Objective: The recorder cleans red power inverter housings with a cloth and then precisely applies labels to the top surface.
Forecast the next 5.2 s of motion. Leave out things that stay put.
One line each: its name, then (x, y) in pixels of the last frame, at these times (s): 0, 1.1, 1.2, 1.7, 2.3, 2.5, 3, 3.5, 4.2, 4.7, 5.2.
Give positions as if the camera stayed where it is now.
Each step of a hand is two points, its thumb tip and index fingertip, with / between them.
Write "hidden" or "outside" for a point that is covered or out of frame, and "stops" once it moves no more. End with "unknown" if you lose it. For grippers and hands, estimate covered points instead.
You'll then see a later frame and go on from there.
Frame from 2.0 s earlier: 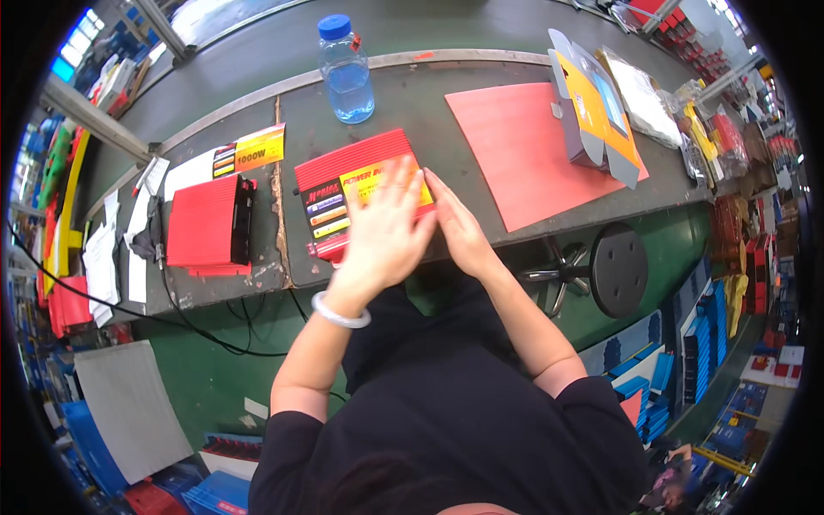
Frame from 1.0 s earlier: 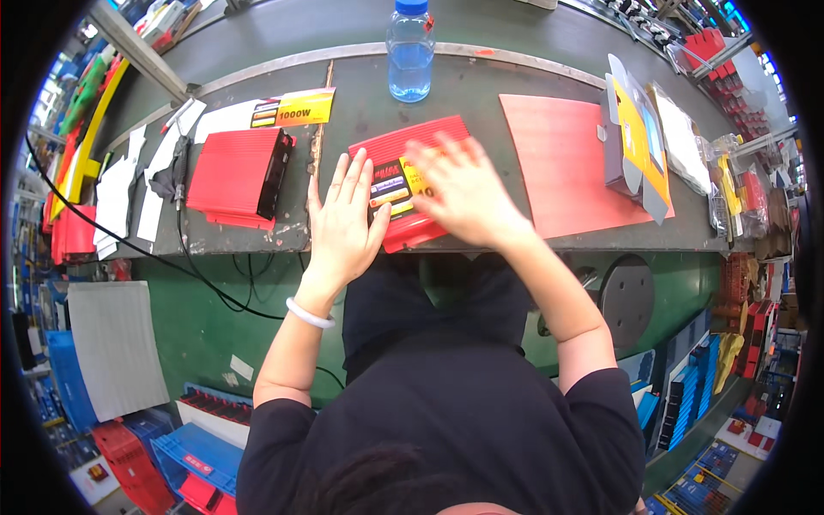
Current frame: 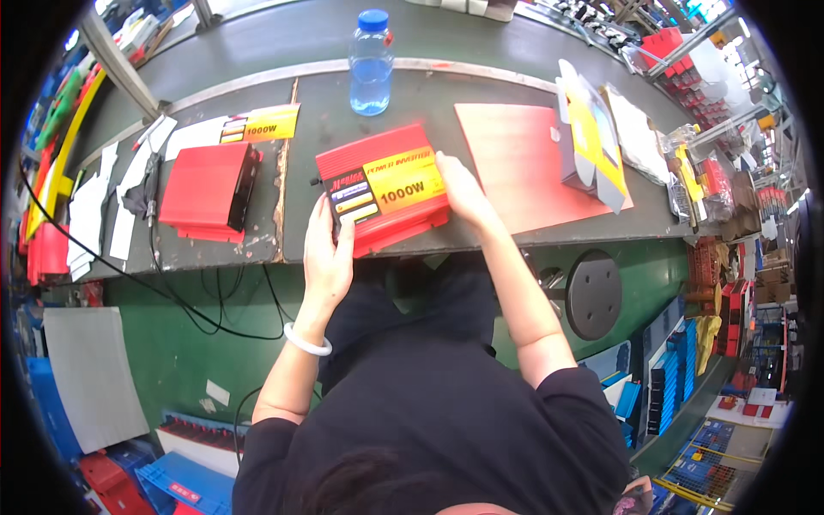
red power inverter: (382, 191) (478, 109) stops
red power inverter: (209, 189) (209, 189) (209, 189) (239, 187) (344, 186) (345, 200) stops
yellow and black 1000W label: (260, 125) (260, 125) (260, 125) (260, 125) (260, 125) (260, 125) (262, 116) (297, 170) (328, 173) (245, 159) (256, 165)
white label backing sheet: (196, 136) (196, 136) (196, 136) (196, 136) (196, 136) (196, 136) (202, 146) (227, 161) (274, 171) (235, 168) (245, 171)
left hand: (348, 220)/(330, 194) (281, 144)/(259, 128) (223, 153)/(198, 147) (191, 192)/(193, 197) (233, 154)/(237, 130) (228, 139)/(245, 101) (222, 141)/(224, 119) (258, 150)/(247, 99) (273, 208)/(282, 197) (271, 188)/(277, 177) (293, 188)/(293, 178)
right hand: (437, 157)/(432, 156) (405, 118)/(403, 113) (359, 135)/(357, 129) (262, 179)/(289, 154) (400, 177)/(414, 153) (420, 187)/(435, 160) (399, 172)/(413, 143) (276, 159)/(277, 114) (307, 152)/(298, 123) (293, 181)/(293, 163) (310, 180)/(306, 163)

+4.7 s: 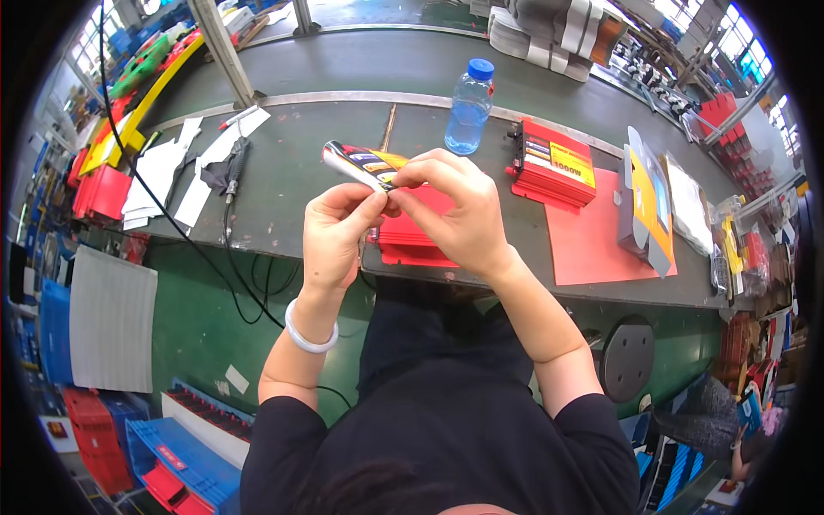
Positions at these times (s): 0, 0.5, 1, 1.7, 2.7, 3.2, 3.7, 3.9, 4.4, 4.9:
yellow and black 1000W label: (369, 165) (375, 172) (439, 176) (635, 286) (491, 235) (451, 208) (436, 173) (435, 196) (437, 195) (437, 205)
white label backing sheet: (352, 170) (360, 176) (409, 195) (470, 301) hidden hidden hidden hidden hidden hidden
left hand: (377, 197)/(384, 189) (396, 202)/(398, 194) (381, 208)/(384, 209) (433, 286)/(441, 283) (444, 235)/(448, 227) (374, 212)/(387, 201) (370, 172)/(366, 150) (379, 192)/(366, 163) (373, 196)/(371, 185) (383, 203)/(374, 178)
right hand: (402, 195)/(407, 180) (416, 199)/(417, 183) (446, 195)/(442, 191) (654, 302)/(645, 278) (501, 247)/(528, 219) (504, 219)/(508, 212) (500, 181)/(523, 164) (493, 204)/(513, 187) (496, 207)/(500, 202) (491, 218)/(506, 196)

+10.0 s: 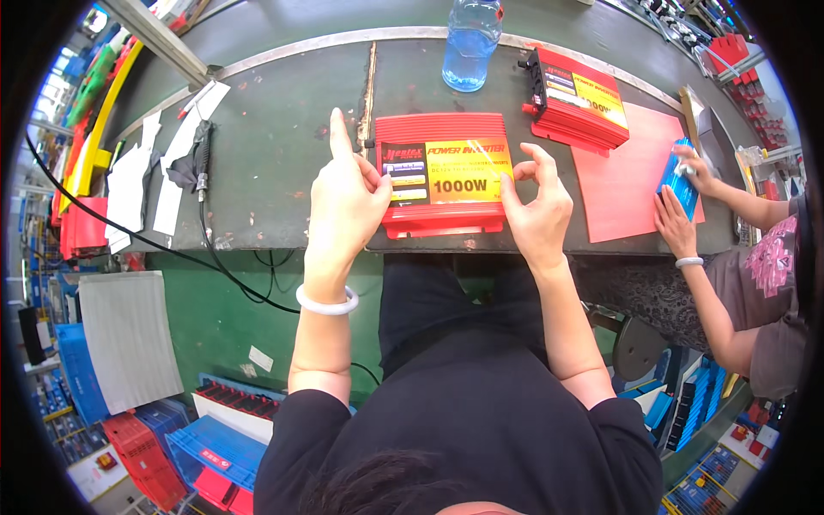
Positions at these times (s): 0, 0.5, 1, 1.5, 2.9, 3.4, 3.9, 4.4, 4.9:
left hand: (384, 178)/(335, 114) (436, 201)/(430, 148) (418, 233)/(392, 163) (400, 236)/(385, 159) (397, 229)/(376, 193) (392, 237)/(367, 190) (387, 226)/(368, 192) (381, 223)/(365, 196) (429, 196)/(401, 147)

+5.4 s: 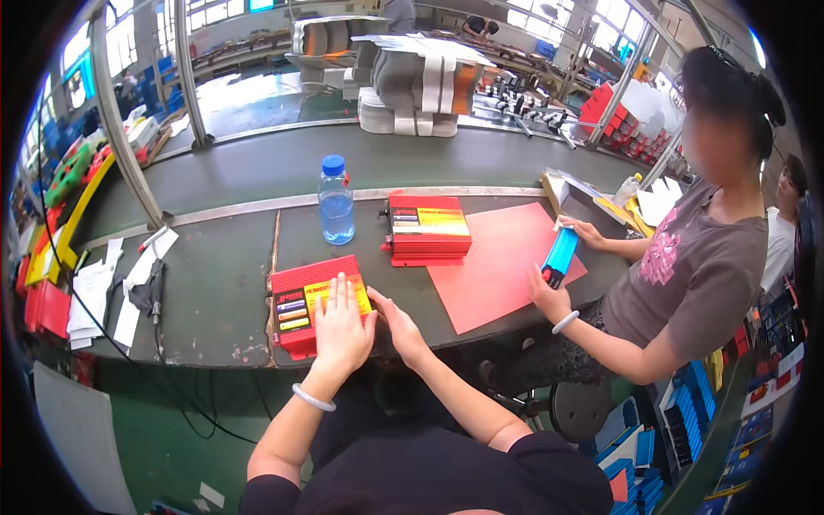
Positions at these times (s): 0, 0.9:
left hand: (374, 314)/(347, 282) (283, 300)/(277, 294)
right hand: (386, 297)/(367, 289) (361, 281)/(365, 275)

